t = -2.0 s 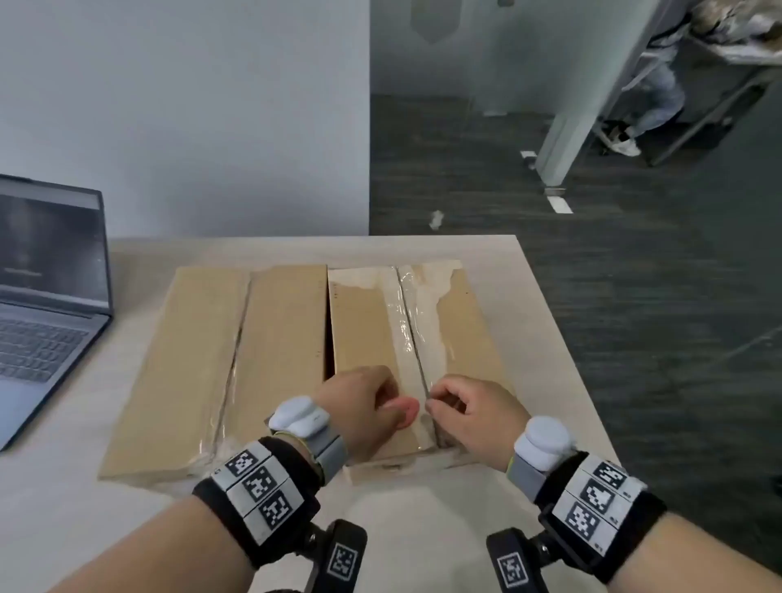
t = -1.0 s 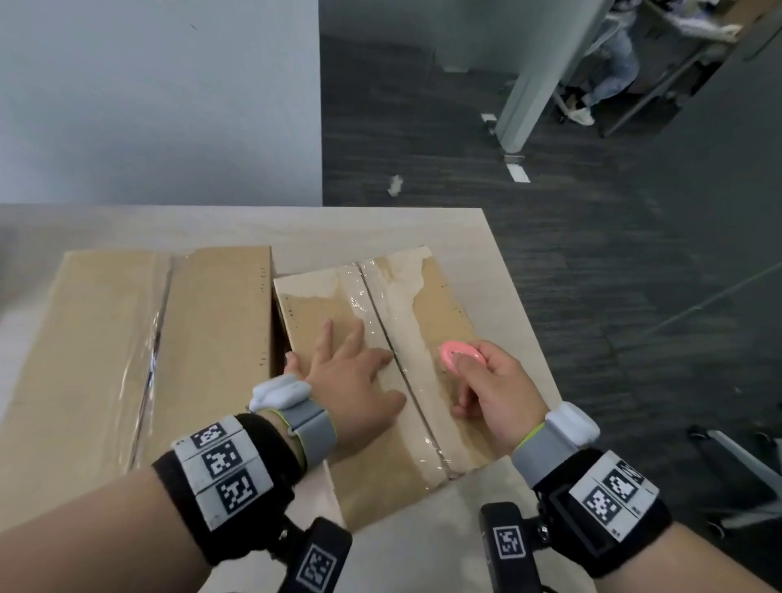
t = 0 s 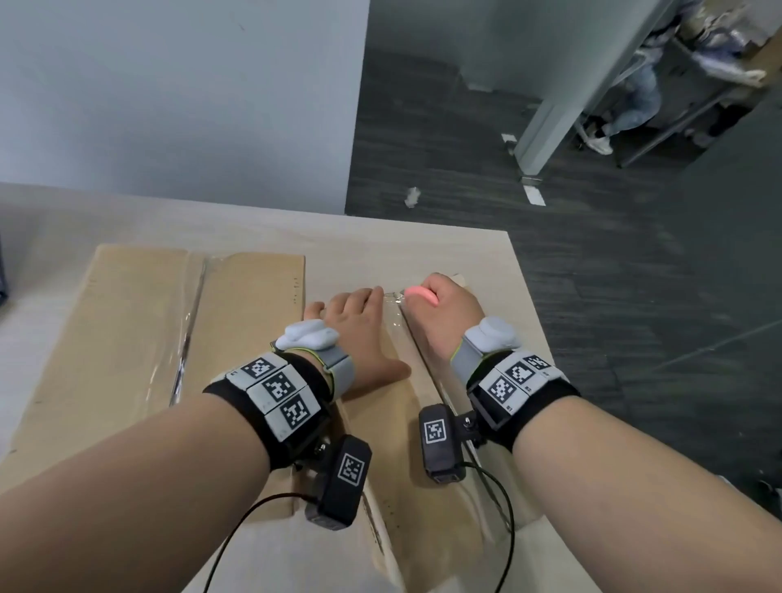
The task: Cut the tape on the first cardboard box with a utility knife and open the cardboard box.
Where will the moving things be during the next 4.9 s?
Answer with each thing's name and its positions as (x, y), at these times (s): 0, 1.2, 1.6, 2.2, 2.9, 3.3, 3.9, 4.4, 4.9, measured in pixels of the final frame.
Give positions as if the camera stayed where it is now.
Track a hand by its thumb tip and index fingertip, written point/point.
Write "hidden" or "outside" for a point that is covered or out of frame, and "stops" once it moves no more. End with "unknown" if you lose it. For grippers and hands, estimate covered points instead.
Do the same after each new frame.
cardboard box with torn surface patches: (415, 410) (419, 416) (418, 418) (428, 421) (444, 426) (487, 444) (557, 504) (573, 508) (584, 514)
small pink utility knife: (420, 296) (418, 322) (430, 347) (458, 403) (530, 501) (623, 554) outside outside outside
left hand: (411, 361)/(379, 281) (409, 358)/(377, 280) (410, 359)/(376, 281) (407, 365)/(378, 284) (414, 379)/(376, 297) (456, 408)/(406, 332) (619, 576)/(623, 520) outside/(613, 550) outside/(623, 557)
right hand: (412, 292)/(427, 308) (417, 321)/(429, 330) (429, 345)/(439, 358) (456, 400)/(466, 413) (528, 501)/(549, 518) (623, 549)/(648, 569) outside (664, 588)/outside (651, 580)/outside

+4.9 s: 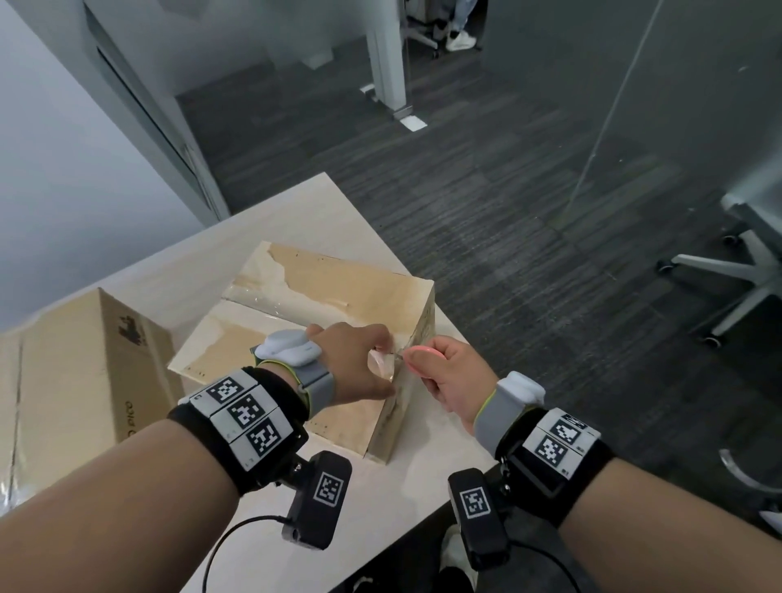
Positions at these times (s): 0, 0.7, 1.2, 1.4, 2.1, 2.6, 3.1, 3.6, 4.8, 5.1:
small pink utility knife: (423, 358) (433, 351) (436, 350) (432, 365) (430, 363) (419, 361) (414, 369) (432, 371) (455, 399) (451, 367)
left hand: (397, 388)/(387, 351) (398, 377)/(388, 349) (400, 379)/(392, 355) (393, 378)/(380, 360) (394, 372)/(405, 360) (393, 370)/(403, 354) (394, 379)/(404, 362) (396, 381)/(407, 367) (387, 388)/(397, 368) (400, 387)/(395, 381)
right hand: (408, 354)/(428, 368) (413, 343)/(437, 366) (428, 343)/(429, 359) (417, 355)/(424, 371) (420, 364)/(441, 373) (409, 362)/(434, 370) (407, 367)/(430, 371) (423, 373)/(453, 381) (455, 399)/(470, 409) (437, 375)/(438, 380)

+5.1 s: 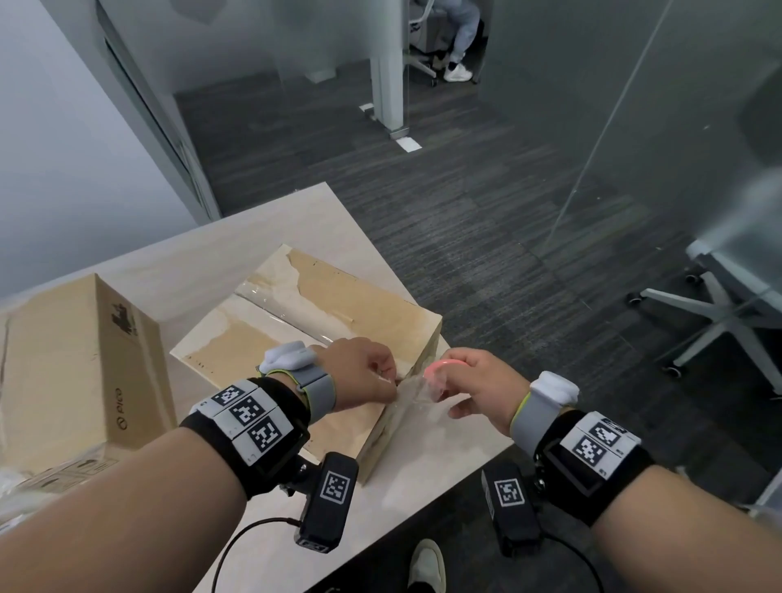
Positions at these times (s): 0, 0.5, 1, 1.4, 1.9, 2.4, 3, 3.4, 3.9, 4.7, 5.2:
cardboard box with torn surface patches: (315, 341) (315, 348) (311, 351) (308, 355) (312, 353) (307, 351) (331, 360) (361, 360) (345, 360) stops
small pink utility knife: (444, 370) (423, 381) (409, 387) (399, 402) (414, 346) (400, 335) (424, 298) (383, 303) (323, 320) (219, 340) (238, 348)
left hand: (394, 387)/(389, 381) (388, 392)/(392, 384) (368, 392)/(391, 380) (375, 403)/(397, 391) (384, 396)/(386, 389) (364, 371)/(368, 366) (291, 347)/(244, 311) (306, 376)/(293, 346) (288, 364)/(296, 343) (225, 336)/(228, 341) (246, 346)/(246, 347)
right hand: (430, 377)/(430, 381) (411, 375)/(411, 384) (398, 382)/(395, 386) (391, 400)/(385, 404) (404, 339)/(401, 354) (392, 325)/(388, 340) (413, 292)/(414, 309) (372, 300)/(376, 314) (312, 323)/(309, 314) (262, 375)/(288, 354) (256, 406)/(296, 367)

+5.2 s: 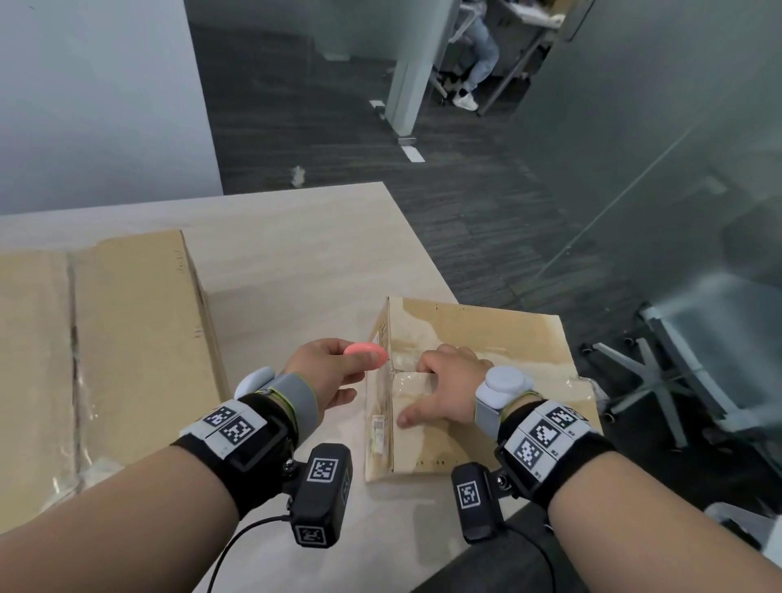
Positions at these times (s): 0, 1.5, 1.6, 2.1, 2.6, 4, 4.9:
small pink utility knife: (365, 355) (375, 358) (375, 360) (376, 359) (384, 365) (359, 345) (375, 355)
left hand: (382, 356)/(368, 355) (390, 352)/(364, 352) (390, 352)/(362, 354) (392, 356)/(367, 351) (394, 365)/(371, 355) (363, 339)/(345, 337) (385, 349)/(365, 346)
right hand: (396, 423)/(423, 386) (396, 418)/(419, 386) (396, 418)/(419, 387) (398, 419)/(421, 388) (397, 416)/(421, 386) (412, 369)/(403, 325) (414, 364)/(393, 316)

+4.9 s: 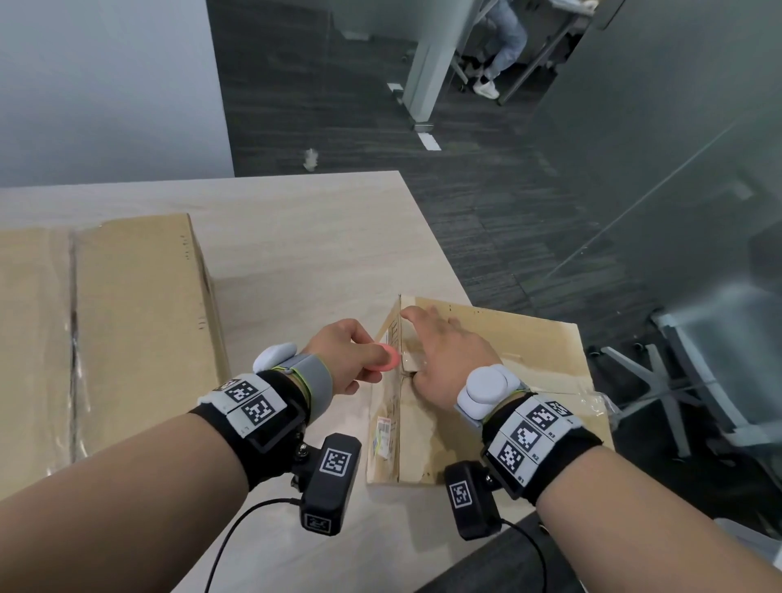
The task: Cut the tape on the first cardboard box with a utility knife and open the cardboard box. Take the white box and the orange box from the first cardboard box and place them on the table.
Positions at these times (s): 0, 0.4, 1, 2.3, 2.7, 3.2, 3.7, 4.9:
cardboard box with torn surface patches: (486, 394) (486, 393) (487, 396) (497, 410) (571, 487) (557, 504) (553, 498) (554, 475)
small pink utility knife: (382, 357) (379, 363) (388, 372) (337, 421) stops
left hand: (393, 351)/(372, 346) (390, 360)/(367, 352) (398, 371)/(377, 357) (403, 348)/(409, 356) (521, 448)/(496, 444) (490, 579)/(505, 539) (496, 537)/(506, 456) (441, 516)/(395, 495)
right hand: (422, 368)/(403, 316) (428, 370)/(405, 319) (430, 368)/(420, 322) (481, 382)/(474, 386) (578, 457)/(558, 437) (579, 562)/(557, 504) (567, 506)/(575, 493) (588, 513)/(615, 526)

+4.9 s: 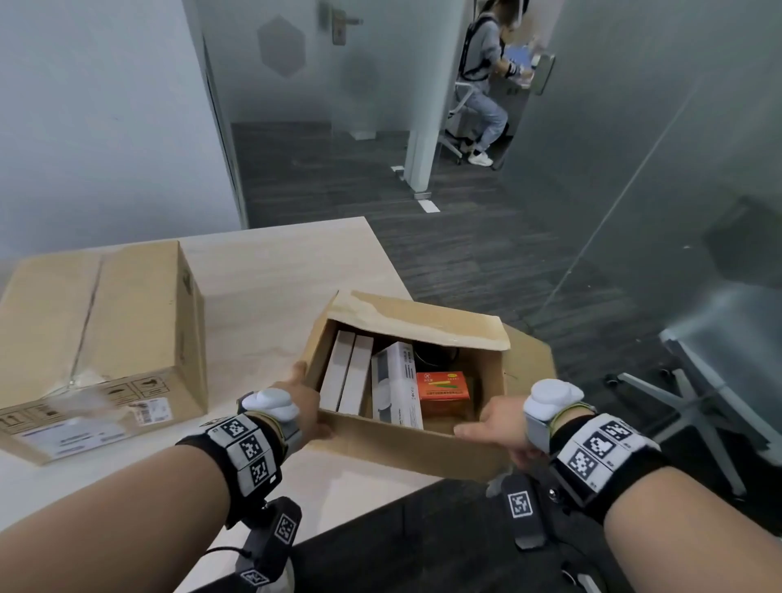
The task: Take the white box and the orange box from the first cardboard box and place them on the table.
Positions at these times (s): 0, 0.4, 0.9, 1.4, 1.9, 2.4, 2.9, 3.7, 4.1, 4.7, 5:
cardboard box with torn surface patches: (415, 389) (417, 370) (392, 365) (381, 358) (350, 327) (348, 323) (352, 328) (289, 302) (289, 302) (358, 346) (362, 341)
stack of white boxes: (370, 379) (370, 379) (370, 379) (370, 379) (279, 295) (269, 283) (278, 281) (182, 153) (143, 91) (224, 166) (247, 193)
left hand: (334, 432)/(303, 420) (328, 434)/(324, 391) (315, 412)/(313, 383) (301, 393)/(308, 365) (298, 383)/(308, 358) (298, 384)/(309, 357) (300, 387)/(311, 358) (306, 309)/(311, 298) (301, 249)/(324, 262) (279, 253)/(258, 222) (282, 292)/(274, 254)
right hand: (454, 425)/(494, 447) (432, 343)/(443, 299) (432, 321)/(439, 310) (425, 331)/(445, 316) (382, 364)/(395, 372) (357, 337)/(378, 316) (342, 317)/(363, 321) (369, 248)/(370, 242) (351, 201)/(347, 193) (330, 294)/(330, 286) (333, 294)/(334, 288)

